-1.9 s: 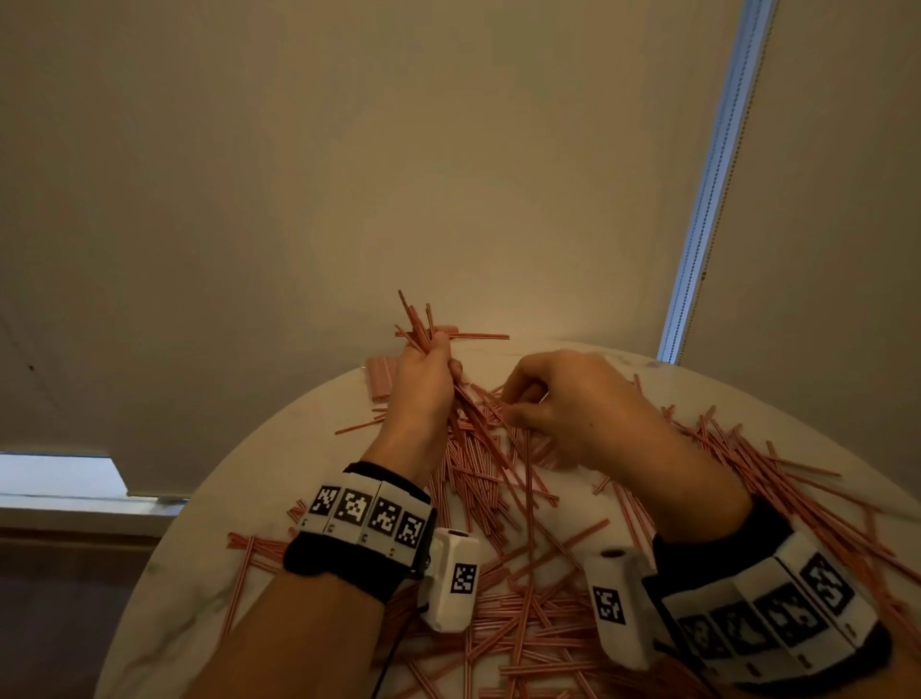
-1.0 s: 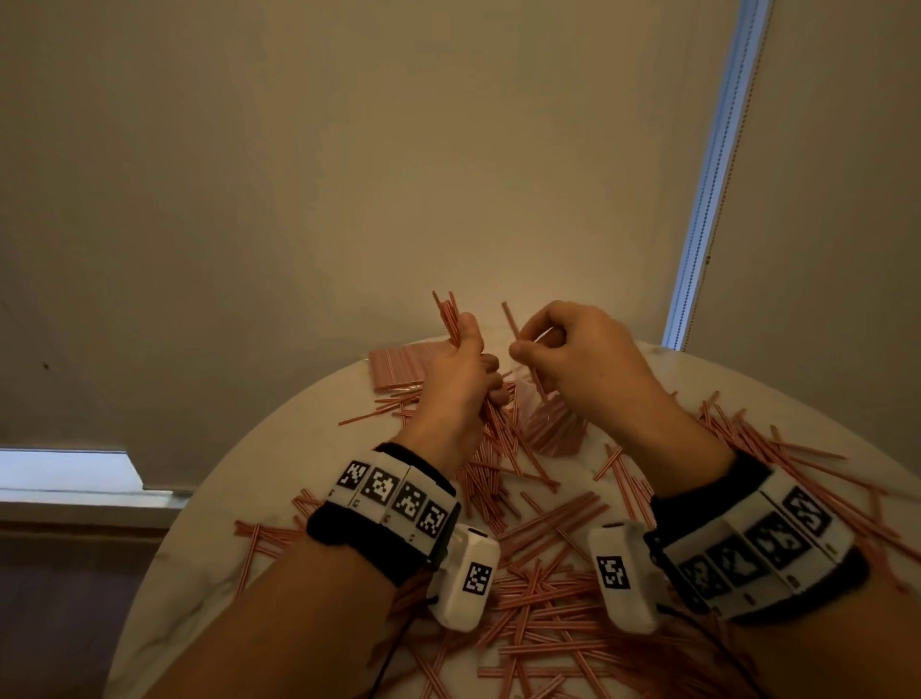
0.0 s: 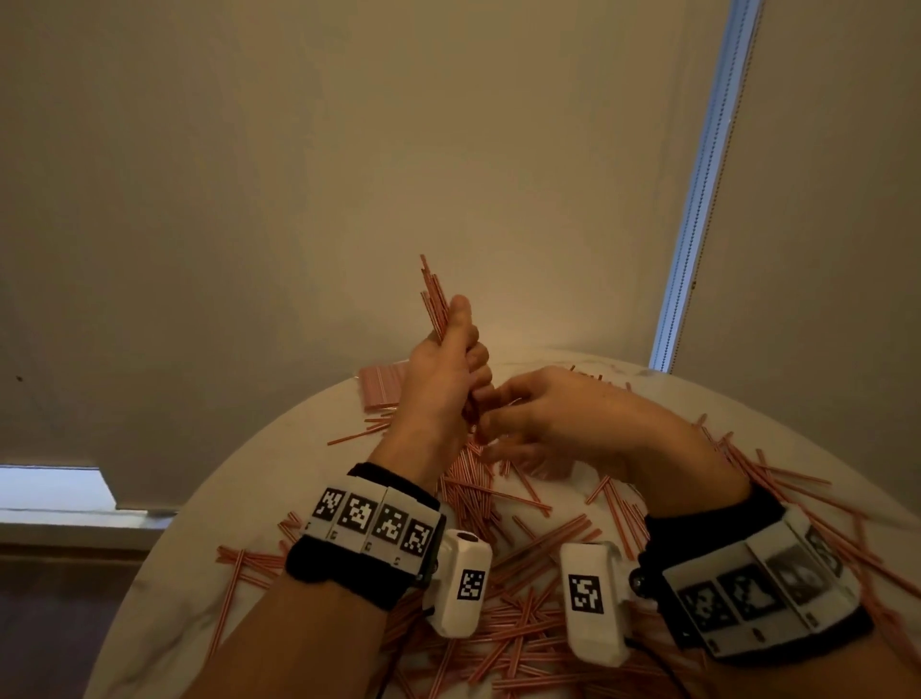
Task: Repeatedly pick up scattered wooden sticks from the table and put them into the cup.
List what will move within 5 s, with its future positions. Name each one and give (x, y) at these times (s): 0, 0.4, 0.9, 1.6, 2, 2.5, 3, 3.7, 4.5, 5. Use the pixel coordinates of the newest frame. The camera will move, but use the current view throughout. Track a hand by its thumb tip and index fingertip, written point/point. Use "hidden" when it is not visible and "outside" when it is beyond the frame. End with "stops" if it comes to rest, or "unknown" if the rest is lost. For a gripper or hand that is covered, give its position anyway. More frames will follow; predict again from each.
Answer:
bunch of red sticks: (453, 346) (507, 397) (531, 389) (567, 351) (555, 395) hidden hidden hidden hidden hidden
bunch of red sticks: hidden hidden hidden hidden hidden hidden (528, 634) (509, 578) (546, 538) (571, 448)
left hand: (469, 300)/(474, 342) (543, 421)/(530, 419) (527, 355)/(503, 364) (532, 332)/(534, 365) (585, 434)/(518, 358) (568, 441)/(482, 341) outside/(398, 571) (408, 593)/(408, 558) (401, 500)/(416, 511) (427, 420)/(447, 439)
right hand: (481, 426)/(480, 424) (503, 369)/(501, 386) (560, 340)/(587, 391) (573, 302)/(572, 350) (529, 363)/(550, 379) (527, 385)/(551, 369) (546, 676)/(532, 516) (532, 626)/(526, 533) (573, 529)/(557, 538) (575, 464)/(570, 476)

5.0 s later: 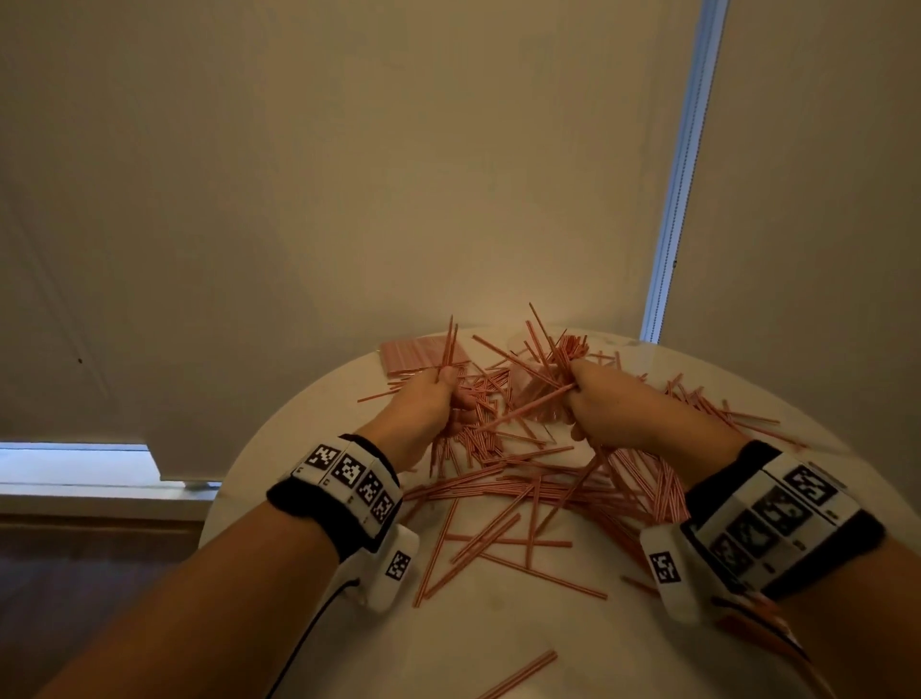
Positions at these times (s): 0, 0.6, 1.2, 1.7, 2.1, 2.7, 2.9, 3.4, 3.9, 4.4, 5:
bunch of red sticks: (561, 382) (533, 362) (555, 329) (514, 353) (479, 360) (479, 351) (478, 346) (453, 323) (459, 296) (516, 353) (512, 318)
left hand: (448, 368)/(463, 384) (529, 380)/(522, 386) (481, 325)/(481, 370) (495, 326)/(514, 344) (464, 326)/(481, 342) (481, 320)/(501, 333) (477, 313)/(500, 330) (450, 279)/(463, 314) (470, 277)/(476, 316) (543, 367)/(538, 377) (551, 346)/(535, 329)
right hand: (565, 395)/(560, 403) (539, 365)/(534, 363) (544, 334)/(550, 303) (515, 342)/(510, 353) (496, 382)/(491, 375) (508, 317)/(509, 309) (492, 313)/(499, 312) (472, 392)/(478, 392) (473, 376)/(478, 392) (503, 312)/(496, 335) (501, 321)/(502, 312)

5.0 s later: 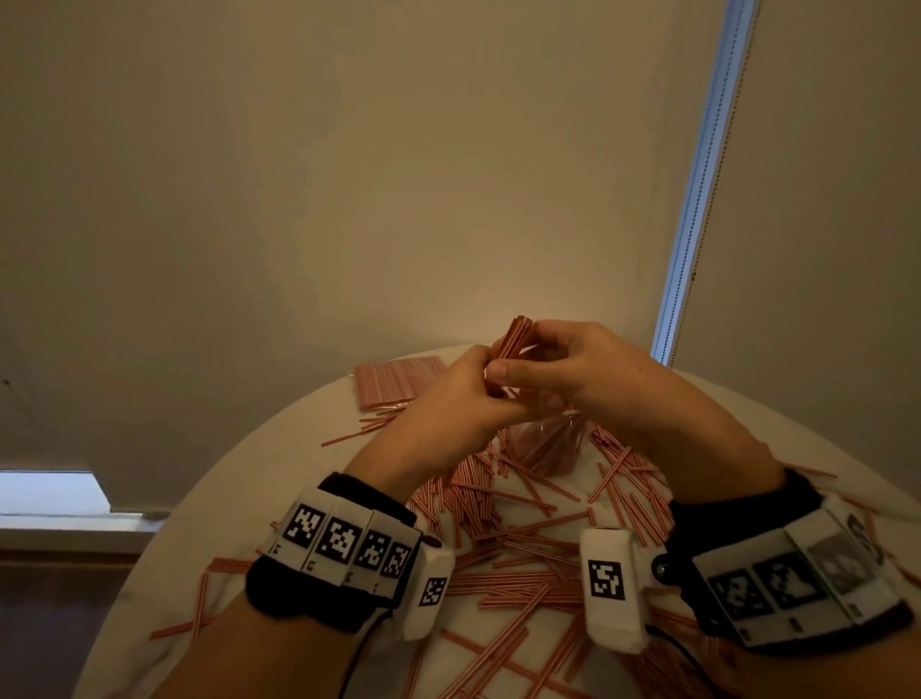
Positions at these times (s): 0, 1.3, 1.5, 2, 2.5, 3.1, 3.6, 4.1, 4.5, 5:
bunch of red sticks: (507, 357) (559, 393) hidden hidden hidden hidden hidden hidden hidden hidden
bunch of red sticks: hidden hidden hidden (466, 557) (466, 557) (477, 562) (518, 454) (514, 419) (475, 443) (454, 408)
clear plastic cup: (545, 440) (578, 451) (576, 449) (561, 457) stops
left hand: (558, 395)/(535, 367) (569, 444)/(515, 365) (555, 464)/(493, 374) (325, 613)/(310, 503) (339, 581)/(330, 553) (392, 617)/(385, 585) (389, 520)/(395, 523) (415, 473)/(432, 475) (496, 399)/(508, 444) (460, 373)/(483, 397)
right hand: (492, 364)/(493, 349) (541, 379)/(556, 392) (528, 391)/(552, 381) (438, 484)/(487, 483) (463, 487)/(476, 485) (504, 533)/(510, 519) (523, 486)/(539, 487) (503, 450)/(516, 444) (481, 481)/(479, 475) (492, 403)/(508, 376)

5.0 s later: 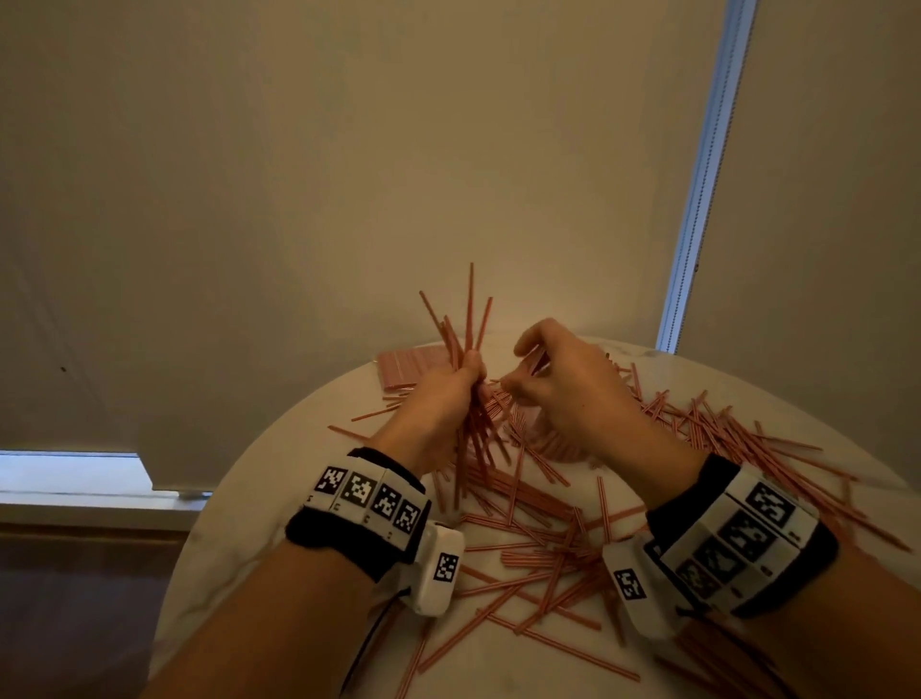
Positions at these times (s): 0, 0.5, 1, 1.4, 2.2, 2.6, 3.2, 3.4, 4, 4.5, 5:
bunch of red sticks: (469, 386) (512, 360) (493, 382) (437, 355) (487, 362) (494, 370) (496, 319) (530, 331) (565, 373) (565, 367) (565, 382)
clear plastic cup: (558, 429) (558, 429) (558, 429) (558, 429) (558, 429) (558, 429) (558, 429) (558, 429) (571, 416) (570, 422) (568, 423)
left hand: (475, 352)/(495, 374) (529, 320)/(532, 360) (494, 302)/(505, 338) (407, 281)/(417, 309) (445, 277)/(441, 287) (473, 310)/(500, 333) (466, 303)/(475, 335) (509, 315)/(520, 357) (587, 403)/(530, 328) (584, 418)/(534, 350) (590, 422)/(534, 350)
right hand: (502, 376)/(516, 353) (505, 268)/(522, 225) (477, 271)/(476, 284) (476, 417)/(475, 422) (504, 385)/(518, 405) (484, 390)/(503, 400) (525, 286)/(537, 314) (526, 287)/(519, 320) (552, 351)/(557, 362) (550, 343)/(567, 341) (583, 381)/(578, 371)

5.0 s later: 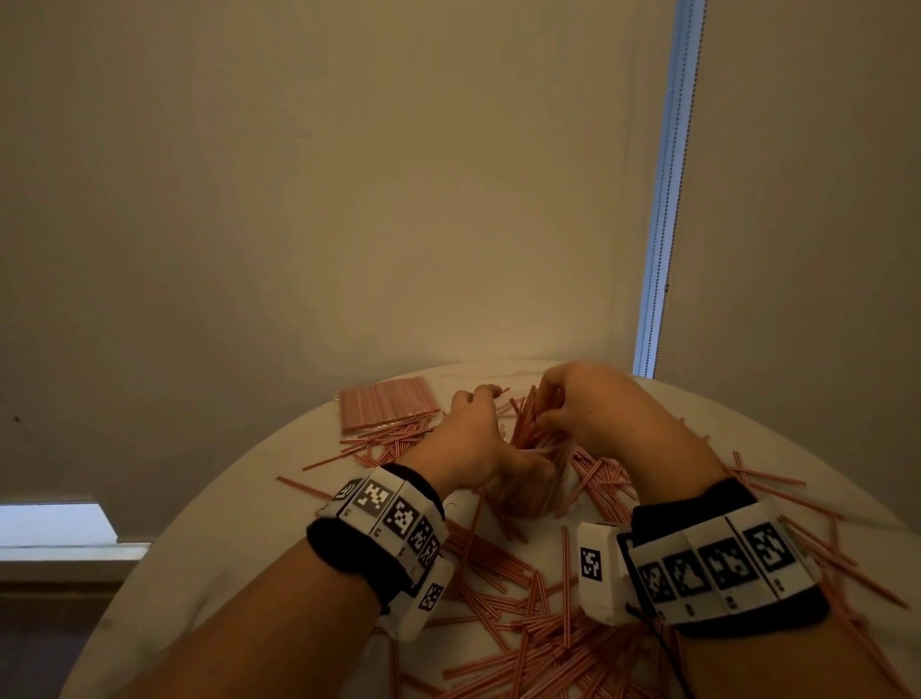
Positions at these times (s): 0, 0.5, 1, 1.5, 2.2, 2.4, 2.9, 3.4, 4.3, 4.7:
bunch of red sticks: hidden hidden (519, 668) (511, 610) (509, 598) (512, 589) (530, 520) (476, 465) (367, 443) (373, 413)
left hand: (551, 468)/(495, 386) (523, 500)/(469, 419) outside/(262, 646) outside (392, 679)/(394, 618) (384, 651)/(394, 623) (384, 610)/(376, 610) (367, 502)/(381, 539) (344, 377)/(365, 397) (356, 340)/(369, 379)
right hand: (542, 423)/(537, 412) (528, 387)/(543, 388) outside/(597, 606) (543, 635)/(548, 600) (560, 598)/(553, 588) (570, 582)/(558, 583) (551, 558)/(543, 548) (463, 475)/(466, 477) (394, 515)/(403, 525) (412, 376)/(406, 387)

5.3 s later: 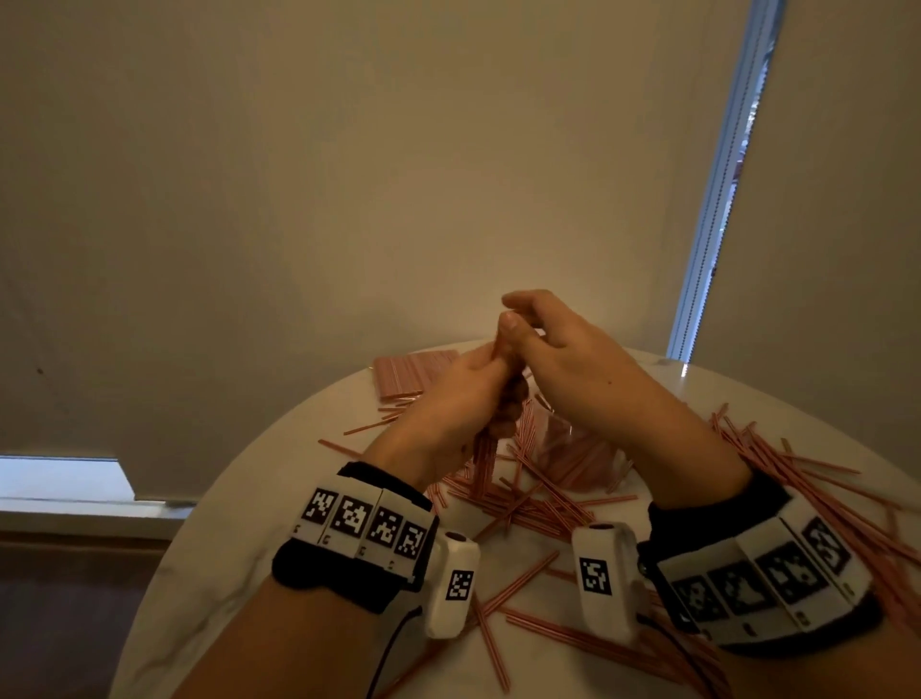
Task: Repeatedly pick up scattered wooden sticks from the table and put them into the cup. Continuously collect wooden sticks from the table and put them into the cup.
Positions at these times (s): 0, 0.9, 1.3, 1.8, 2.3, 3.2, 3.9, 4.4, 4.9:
bunch of red sticks: (494, 411) (497, 391) (525, 346) (564, 400) (547, 405) (551, 430) hidden hidden hidden
bunch of red sticks: hidden hidden (521, 525) (521, 525) (521, 525) (521, 525) (521, 525) (514, 565) (525, 549)
clear plastic cup: (576, 451) (576, 451) (576, 451) (572, 449) (552, 466) (552, 470) (550, 459) stops
left hand: (514, 333)/(538, 359) (504, 339)/(504, 377) (497, 331)/(516, 371) (576, 425)/(522, 374) (575, 453)/(518, 377) (568, 462)/(516, 382) (476, 522)/(489, 469) (479, 556)/(494, 533) (490, 547)/(493, 537)
right hand: (502, 313)/(498, 298) (498, 390)/(504, 404) (533, 299)/(525, 325) (544, 375)/(556, 388) (524, 394)/(533, 394) (516, 400)/(519, 411) (551, 547)/(570, 556) (555, 589)/(551, 561) (582, 585)/(569, 572)

